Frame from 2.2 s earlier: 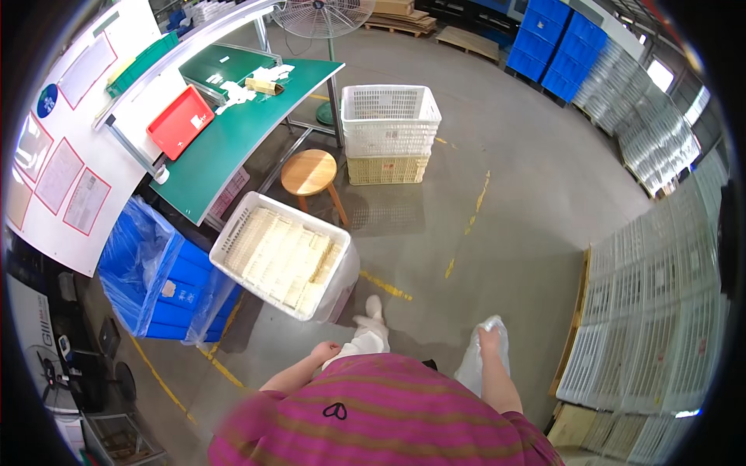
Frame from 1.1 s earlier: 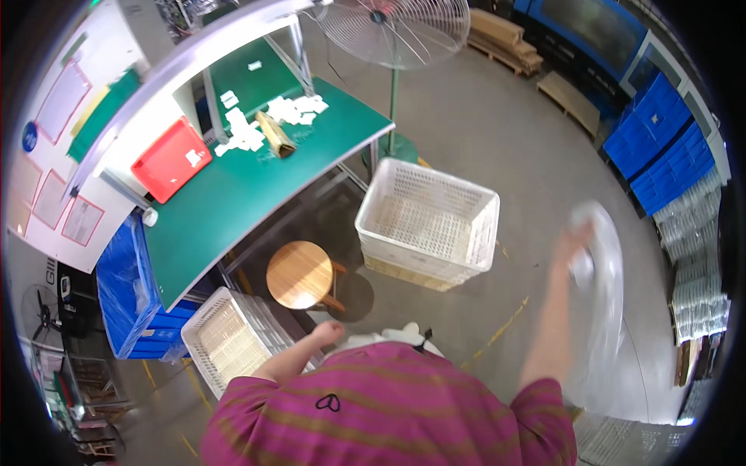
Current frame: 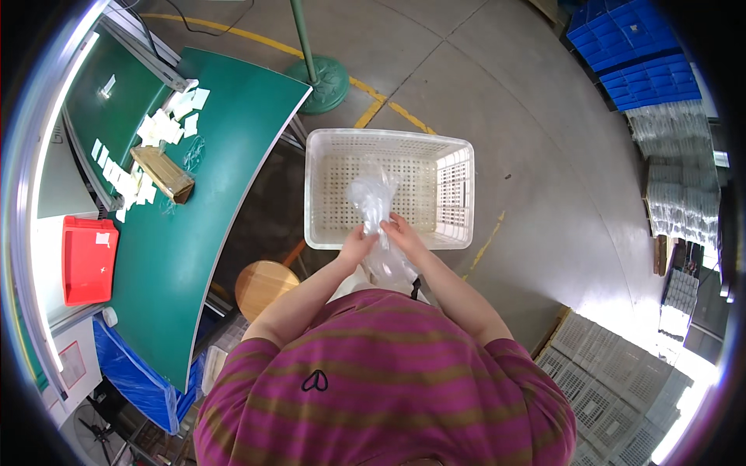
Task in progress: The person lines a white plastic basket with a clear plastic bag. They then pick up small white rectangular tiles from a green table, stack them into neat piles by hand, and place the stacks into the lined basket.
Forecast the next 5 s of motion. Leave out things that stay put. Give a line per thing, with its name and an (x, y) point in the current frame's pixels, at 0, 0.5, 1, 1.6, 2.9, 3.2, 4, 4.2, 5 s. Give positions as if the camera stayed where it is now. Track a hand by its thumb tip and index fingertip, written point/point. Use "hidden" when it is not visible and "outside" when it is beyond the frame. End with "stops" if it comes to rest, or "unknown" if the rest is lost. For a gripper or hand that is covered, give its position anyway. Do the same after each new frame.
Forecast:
clear plastic bag: (375, 216) (365, 225) (364, 241) (374, 238) (374, 248) (365, 251) (375, 245) (369, 240) (382, 231)
left hand: (377, 236)/(372, 228) (310, 237)/(313, 231) (259, 250)/(265, 245) (315, 268)/(316, 270) (322, 272)/(327, 274) (351, 269)/(354, 274) (312, 278)/(321, 287) (301, 278)/(311, 286) (284, 278)/(301, 263)
right hand: (383, 223)/(384, 218) (424, 226)/(425, 226) (473, 234)/(473, 236) (470, 252)/(468, 256) (474, 267)/(479, 253) (384, 275)/(381, 258) (413, 221)/(414, 221) (425, 243)/(431, 234) (476, 206)/(473, 208)

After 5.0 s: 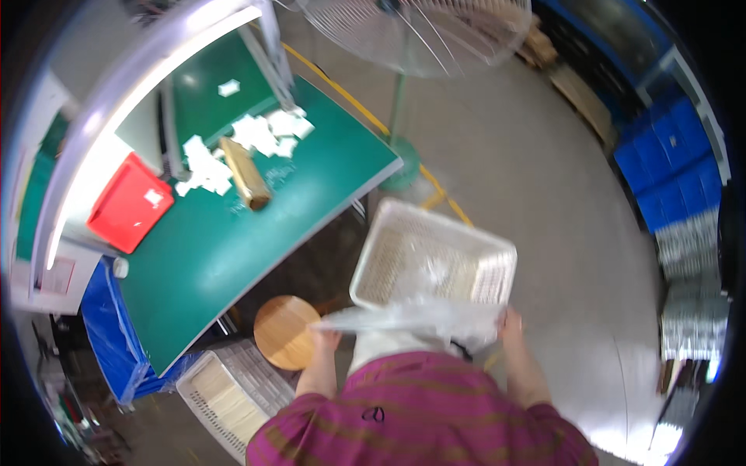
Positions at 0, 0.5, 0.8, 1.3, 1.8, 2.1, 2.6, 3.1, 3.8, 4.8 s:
clear plastic bag: (415, 310) (432, 288) (438, 290) (430, 287) (424, 297) (427, 290) (421, 293) (426, 286) (422, 277) (424, 289)
left hand: (306, 323)/(326, 315) (344, 279)/(335, 258) (415, 252)/(426, 237) (362, 222)/(383, 211) (328, 283)/(343, 276) (325, 285)/(335, 281) (337, 253)/(345, 244) (340, 224)/(343, 226) (335, 204)/(338, 209) (318, 289)/(319, 289)
right hand: (506, 307)/(503, 309) (497, 278)/(504, 269) (483, 288)/(489, 278) (502, 312)/(503, 307) (497, 344)/(493, 337) (501, 342)/(498, 334) (506, 309)/(506, 300) (524, 293)/(523, 290) (519, 264)/(520, 268) (515, 350)/(510, 346)

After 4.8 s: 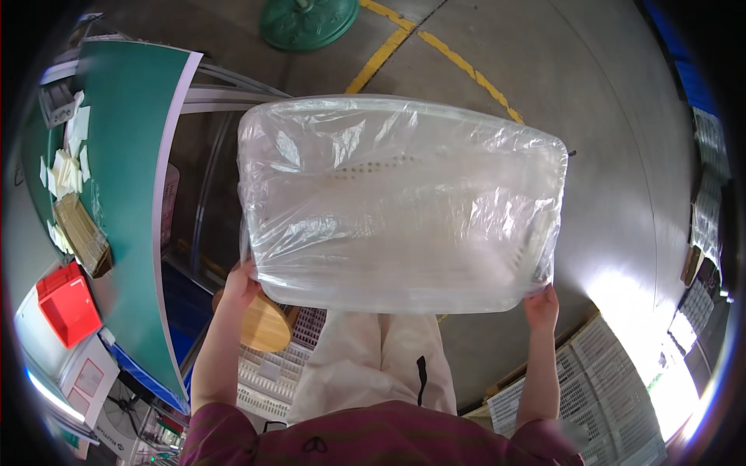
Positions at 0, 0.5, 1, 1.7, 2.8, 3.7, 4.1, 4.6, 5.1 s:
clear plastic bag: (402, 207) (400, 208) (399, 207) (396, 206) (387, 210) (386, 212) (394, 212) stops
left hand: (253, 259)/(259, 251) (253, 281)/(260, 266) (273, 279)/(277, 267) (272, 240)/(273, 232) (354, 253)/(343, 237) (347, 244)/(337, 233) (346, 231)/(338, 223) (459, 263)/(453, 247) (377, 244)/(369, 231)
right hand: (548, 282)/(543, 272) (558, 267)/(553, 262) (518, 300)/(512, 291) (493, 241)/(489, 235) (328, 163)/(331, 160) (402, 148)/(405, 132) (449, 145)/(454, 136) (461, 143)/(468, 139) (459, 153)/(471, 136)

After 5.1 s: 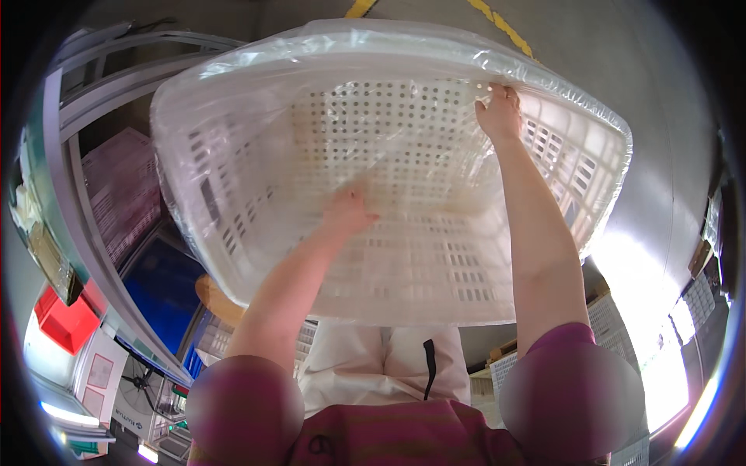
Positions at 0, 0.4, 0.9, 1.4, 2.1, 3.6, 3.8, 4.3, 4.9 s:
clear plastic bag: (394, 181) (399, 186) (401, 186) (394, 185) (393, 178) (385, 171) (363, 157) (420, 132) (429, 127)
white perforated plastic basket: (394, 181) (394, 181) (394, 181) (394, 181) (394, 181) (389, 169) (372, 152) (420, 133) (428, 128)
left hand: (373, 213)/(364, 197) (304, 182)/(312, 153) (165, 93)/(166, 88) (162, 90)/(170, 87) (234, 253)/(232, 238) (251, 250)/(247, 239) (219, 198)/(217, 188) (176, 303)/(141, 289) (136, 292)/(113, 271)
right hand: (473, 107)/(488, 86) (536, 211)/(561, 184) (612, 181)/(605, 177) (624, 147)/(617, 140) (533, 275)/(540, 261) (541, 257)/(550, 248) (512, 270)/(523, 259) (481, 282)/(492, 272) (488, 271)/(502, 265)

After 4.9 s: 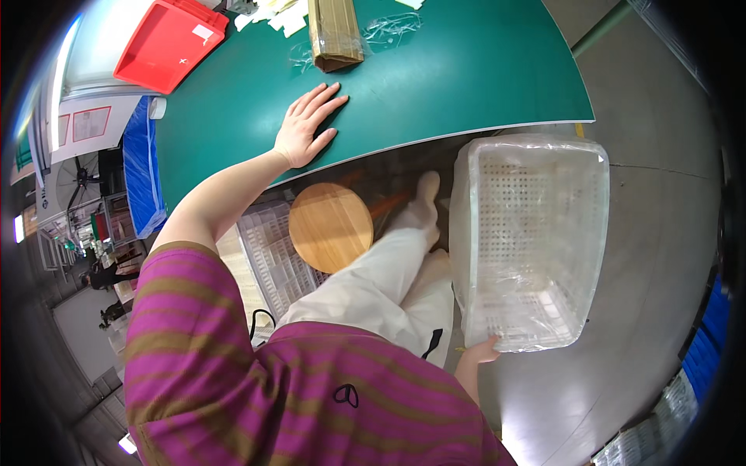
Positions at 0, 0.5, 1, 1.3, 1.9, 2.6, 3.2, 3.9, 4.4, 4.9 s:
clear plastic bag: (534, 242) (537, 247) (450, 182) stops
white perforated plastic basket: (530, 242) (534, 246) (450, 182) stops
loose pile of white tiles: (280, 12) (280, 12) (280, 12) (280, 12) (280, 12) outside (278, 42) (264, 74) stops
left hand: (332, 131)/(343, 97) (349, 134)/(362, 100) (352, 144)/(356, 131) (370, 109)/(371, 109) (298, 110)/(304, 105) (297, 123)/(303, 122) (298, 123)/(305, 121) (294, 124)/(301, 120) (293, 126)/(298, 123) (275, 118)/(285, 118)
right hand: (497, 334)/(501, 339) (506, 328)/(518, 348) (311, 99)/(306, 88) (313, 84)/(313, 79) (302, 70)/(292, 61) outside (275, 37)/(285, 14) (274, 55)/(281, 45) (315, 90)/(321, 76) (319, 113)/(305, 99)

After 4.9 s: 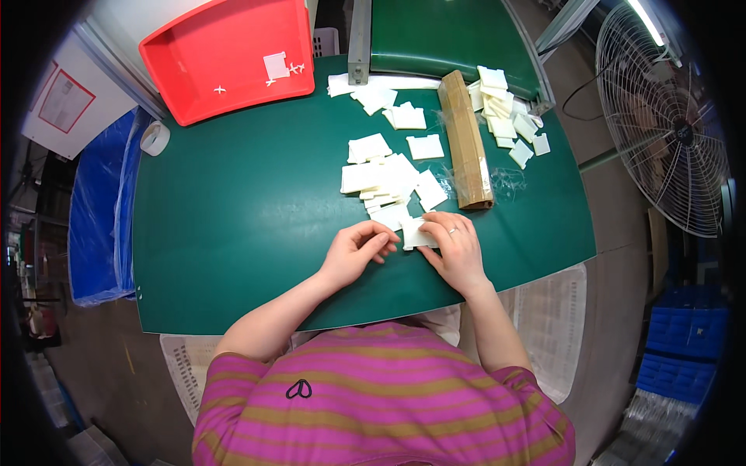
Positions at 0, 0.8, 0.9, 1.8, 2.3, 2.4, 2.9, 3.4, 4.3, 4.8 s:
white rectangular tile: (420, 233) (368, 272) (371, 269) (348, 242) (359, 252) (355, 248) (346, 239) (331, 233) (334, 232) (337, 233)
white rectangular tile: hidden (417, 239) (400, 256) (348, 236) (359, 247) (356, 243) (348, 235) (334, 229) (337, 229) (341, 230)
white rectangular tile: hidden hidden hidden (370, 211) (381, 232) (381, 222) (364, 247) (339, 226) hidden hidden
left hand: (385, 238)/(394, 241) (364, 239)/(399, 250) (363, 233)/(402, 240) (330, 212)/(364, 205) (343, 221)/(380, 220) (341, 219)/(375, 214) (340, 219)/(360, 200) (326, 214)/(333, 194) (341, 221)/(339, 195) (338, 219)/(345, 198)
right hand: (429, 245)/(428, 228) (431, 251)/(420, 239) (422, 260)/(406, 247) (384, 228)/(381, 210) (392, 250)/(381, 228) (392, 241)/(381, 220) (372, 202)/(373, 174) (359, 197)/(374, 183) (376, 228)/(382, 213) (405, 243)/(407, 218)

